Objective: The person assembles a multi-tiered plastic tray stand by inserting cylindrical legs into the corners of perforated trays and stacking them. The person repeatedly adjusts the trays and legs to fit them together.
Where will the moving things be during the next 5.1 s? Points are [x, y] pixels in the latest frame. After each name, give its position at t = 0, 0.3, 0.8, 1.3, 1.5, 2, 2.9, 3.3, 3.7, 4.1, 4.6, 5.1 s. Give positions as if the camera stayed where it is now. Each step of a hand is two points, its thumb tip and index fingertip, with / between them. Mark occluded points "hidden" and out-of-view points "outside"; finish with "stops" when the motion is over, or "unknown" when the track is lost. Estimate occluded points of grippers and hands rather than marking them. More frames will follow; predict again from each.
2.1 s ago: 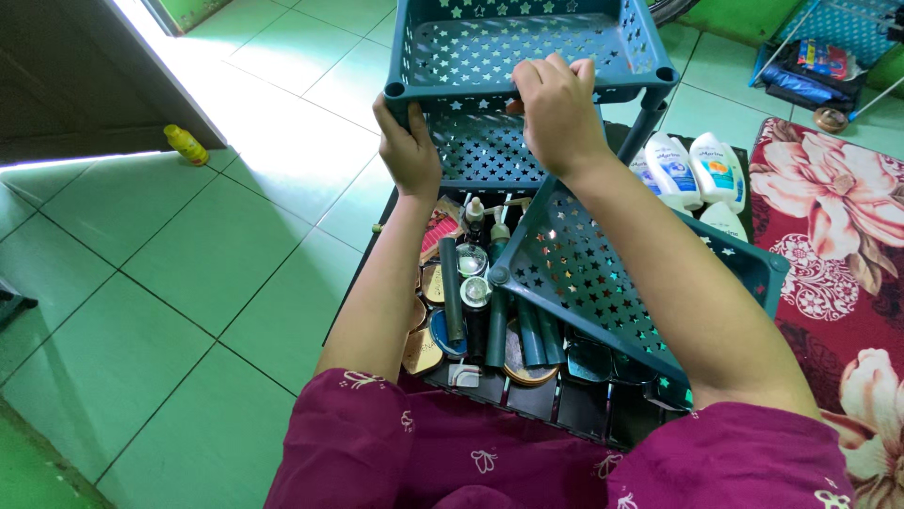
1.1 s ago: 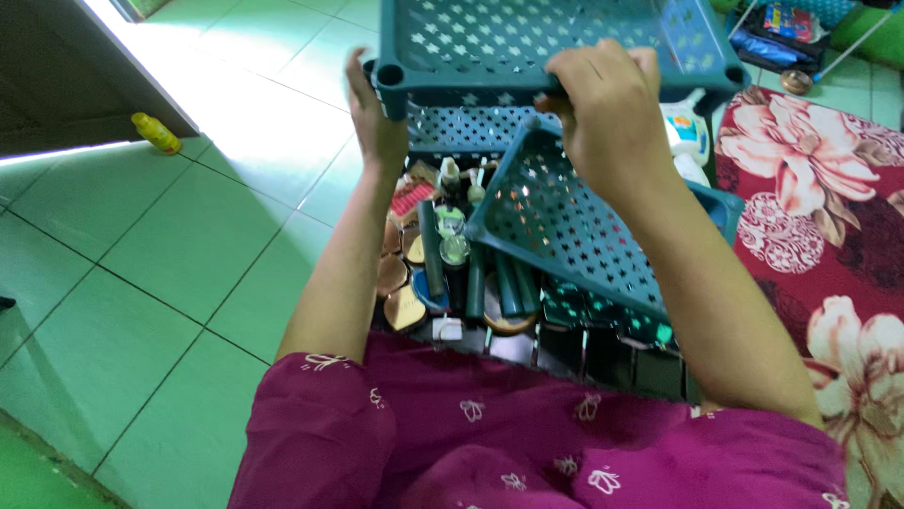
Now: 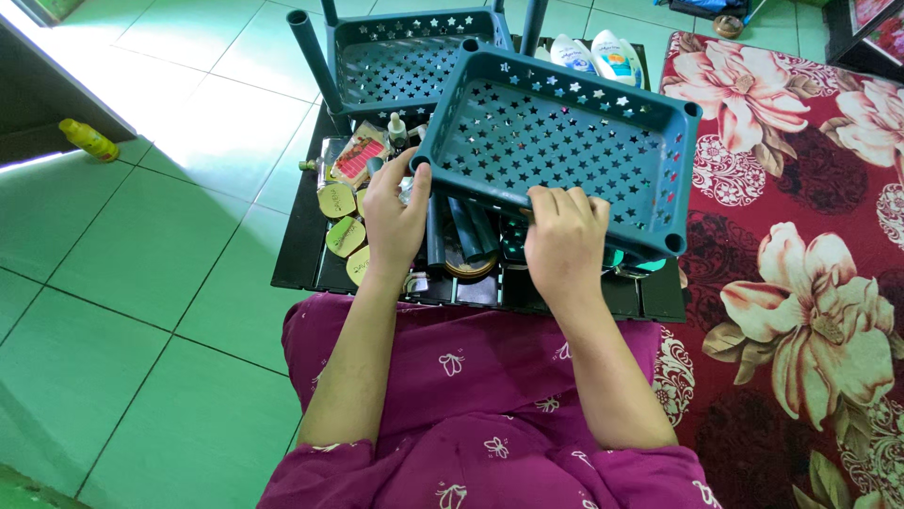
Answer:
teal star-perforated tray: [558, 146] [556, 147] [570, 132] [569, 144] stops
teal cylindrical leg: [316, 64] [316, 64] [316, 64] [316, 64] [316, 64] [347, 93] [319, 66] [353, 165] [384, 208] [377, 229] stops
left hand: [425, 168]/[415, 150] [425, 169]/[413, 149] [442, 172]/[410, 136] [361, 180]/[325, 150] [337, 157]/[294, 129] [378, 142]/[348, 103] [353, 129]/[327, 85] [368, 160]/[367, 145] [416, 200]/[384, 173] [413, 196]/[369, 185] [407, 149]/[363, 124] [462, 45]/[457, 41]
right hand: [538, 217]/[532, 194] [539, 218]/[534, 199] [515, 211]/[543, 174] [446, 219]/[468, 160] [404, 179]/[410, 107] [303, 39]/[352, 45] [322, 85]/[341, 54] [366, 197]/[362, 159] [395, 130]/[426, 102] [415, 127]/[438, 104] [470, 69]/[494, 56] [509, 13]/[556, 22]

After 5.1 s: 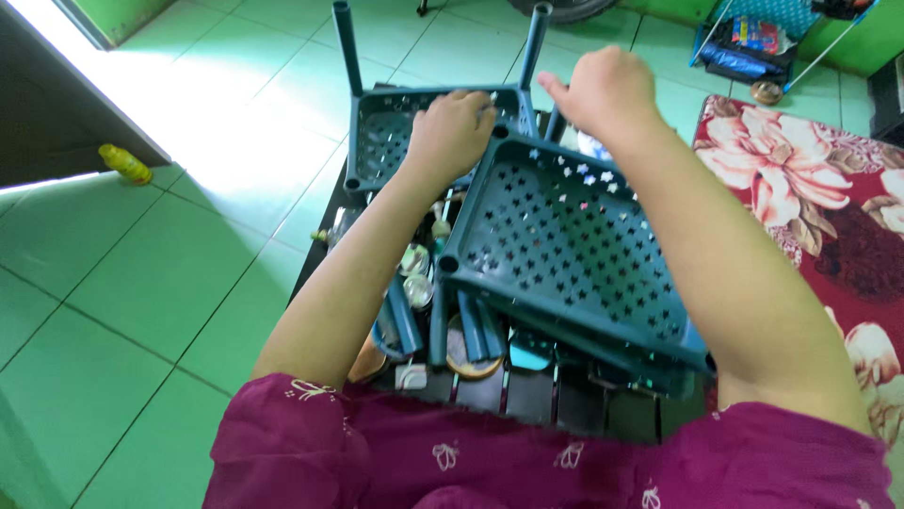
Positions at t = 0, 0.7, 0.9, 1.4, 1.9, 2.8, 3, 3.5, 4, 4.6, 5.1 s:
teal cylindrical leg: [557, 120] [555, 125] [554, 102] [425, 97] [419, 260] [440, 287] stops
left hand: [491, 115]/[485, 109] [464, 170]/[452, 173] [463, 172]/[451, 173] [422, 72]/[438, 100] [434, 240]/[402, 237] [421, 216]/[383, 194] [382, 155]/[335, 116] [379, 81]/[343, 46] [384, 101]/[355, 68] [377, 122]/[352, 72] [378, 122]/[354, 73]
right hand: [542, 82]/[591, 92] [544, 110]/[574, 106] [547, 82]/[573, 57] [452, 148]/[441, 118] unknown

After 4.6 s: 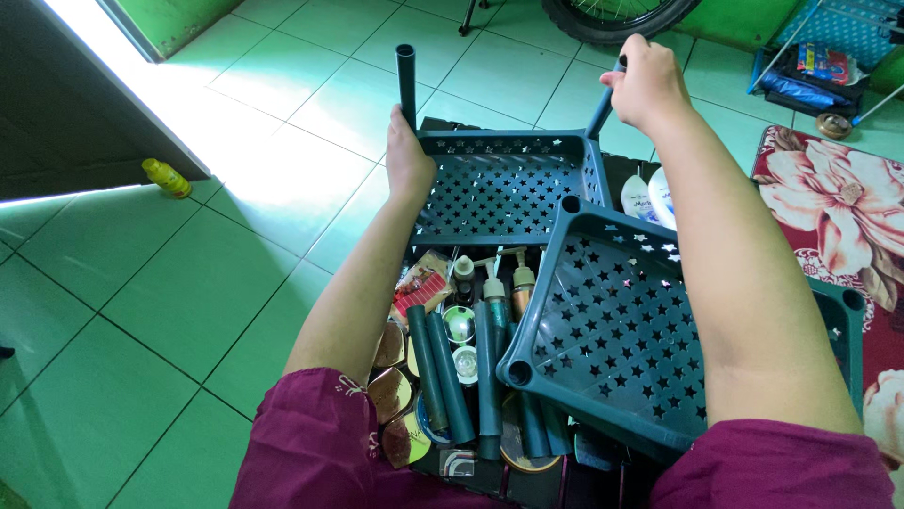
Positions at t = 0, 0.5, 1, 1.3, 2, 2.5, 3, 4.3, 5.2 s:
teal star-perforated tray with feet: [506, 188] [506, 188] [506, 188] [506, 188] [508, 188] [498, 176] [477, 172] [580, 285] [515, 264]
teal cylindrical leg: [605, 102] [606, 104] [605, 123] [604, 123] [630, 153] [623, 122] hidden [290, 186] [219, 341]
teal cylindrical leg: [407, 85] [407, 85] [407, 85] [407, 85] [407, 85] [395, 84] hidden [645, 333] [780, 180]
left hand: [418, 156]/[396, 104] [419, 156]/[397, 105] [422, 158]/[406, 110] [418, 152]/[407, 110] [426, 193]/[410, 197] [405, 182]/[404, 172] [413, 136]/[411, 133] [451, 225]/[465, 216] [462, 200]/[431, 178]
right hand: [611, 75]/[624, 67] [606, 82]/[624, 69] [611, 97]/[626, 78] [606, 94]/[643, 57] [660, 308]/[683, 271] [658, 418]/[675, 403] [594, 328]/[616, 299] [674, 158]/[646, 134] [709, 127]/[703, 173]

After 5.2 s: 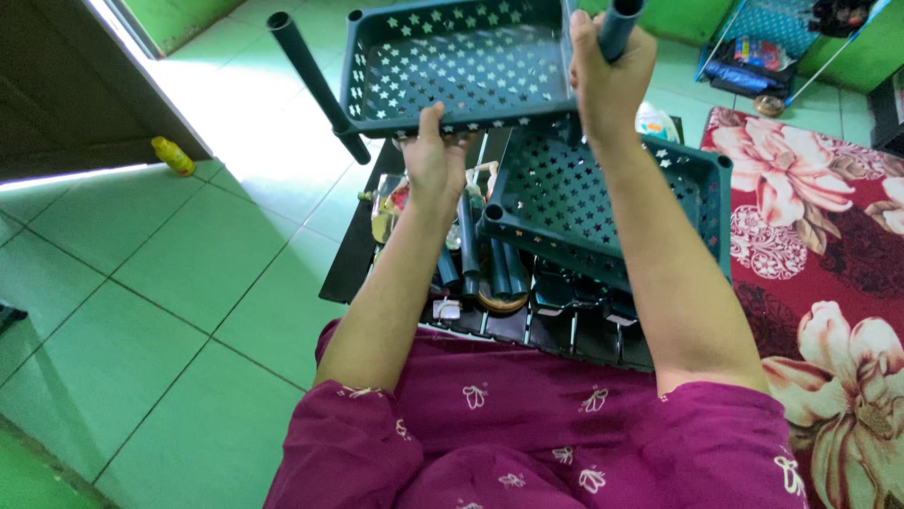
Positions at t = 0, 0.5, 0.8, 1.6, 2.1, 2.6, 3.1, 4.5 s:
teal star-perforated tray with feet: [463, 64] [400, 83] [415, 92] [413, 87] [405, 87] [433, 96] [402, 83] [302, 162]
teal cylindrical leg: [308, 71] [248, 95] [261, 108] [267, 96] [263, 95] [276, 97] [244, 133] [438, 212]
teal cylindrical leg: [616, 31] [448, 219] [452, 207] [439, 222] hidden hidden hidden [430, 196]
left hand: [440, 107]/[417, 100] [380, 100]/[374, 96] [394, 111]/[390, 104] [402, 117]/[388, 110] [401, 124]/[401, 117] [434, 137]/[421, 122] [434, 143]/[423, 126] [323, 207]/[299, 204]
right hand: [582, 14]/[587, 51] [456, 247]/[453, 211] [446, 253]/[447, 219] [436, 259]/[436, 226] [416, 227]/[417, 200] [262, 87]/[281, 105] [244, 160]/[276, 164] [427, 254]/[438, 230]

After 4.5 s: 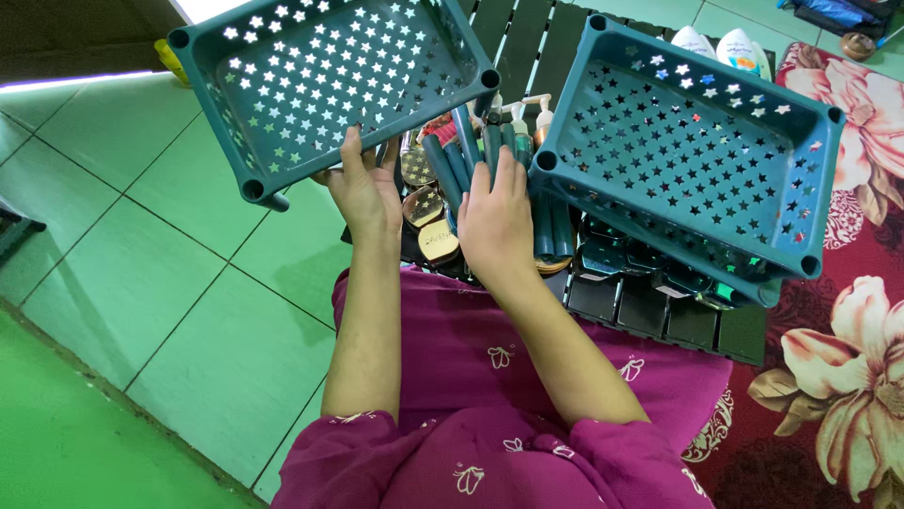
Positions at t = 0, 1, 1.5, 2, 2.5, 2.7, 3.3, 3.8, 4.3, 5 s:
teal star-perforated tray: [688, 144] [688, 144] [688, 144] [688, 144] [685, 132] [690, 132] [677, 115] [687, 129] [699, 130] [700, 141]
teal star-perforated tray with feet: [336, 78] [519, 38] [524, 19] stops
teal star-perforated tray: [664, 247] [664, 247] [664, 247] [664, 247] [664, 247] [670, 232] [668, 201] [673, 209] [678, 231] [678, 231]
left hand: [353, 134]/[326, 129] [495, 58]/[495, 57] [488, 27]/[483, 17] [495, 165]/[504, 136] [529, 161]/[534, 140] [540, 159]/[538, 142] [551, 173]/[538, 154] [564, 183]/[545, 151] [561, 189]/[545, 154] [488, 187]/[475, 155]
right hand: [466, 198]/[481, 172] [518, 224]/[520, 199] [512, 221]/[527, 181] [868, 254]/[867, 246] [816, 240]/[790, 224] [800, 234]/[798, 232] [796, 191]/[798, 185] [806, 219]/[824, 208] [786, 216]/[846, 210] [610, 186]/[636, 169]

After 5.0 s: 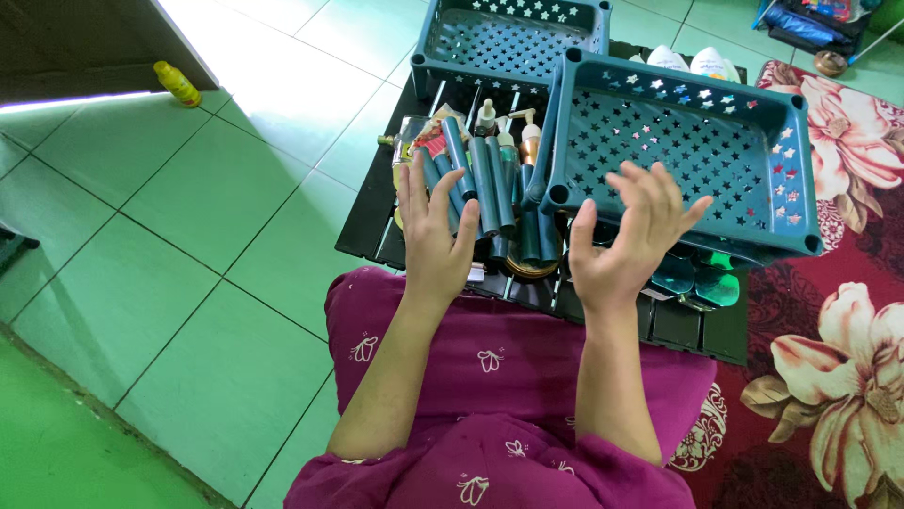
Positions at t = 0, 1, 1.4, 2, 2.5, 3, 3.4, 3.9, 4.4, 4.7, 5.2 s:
teal star-perforated tray with feet: [511, 40] [511, 40] [511, 40] [511, 40] [511, 40] [511, 40] [511, 40] [511, 40] [511, 40] [511, 40] [508, 60]
left hand: [473, 202]/[460, 173] [414, 222]/[403, 190] [409, 222]/[410, 195] [401, 233]/[408, 195] [403, 226]/[412, 193] [406, 221]/[412, 188] [405, 224]/[407, 189] [471, 226]/[448, 191] [491, 214]/[484, 189] [407, 110]/[391, 88] [425, 70]/[425, 86]
right hand: [589, 199]/[612, 182] [460, 292]/[461, 283] [468, 280]/[462, 275] [460, 283]/[464, 272] [463, 279]/[462, 270] [465, 273]/[464, 264] [462, 274]/[464, 264] [464, 274]/[465, 262] [464, 275]/[465, 262] [463, 275]/[465, 264] [461, 286]/[462, 272]

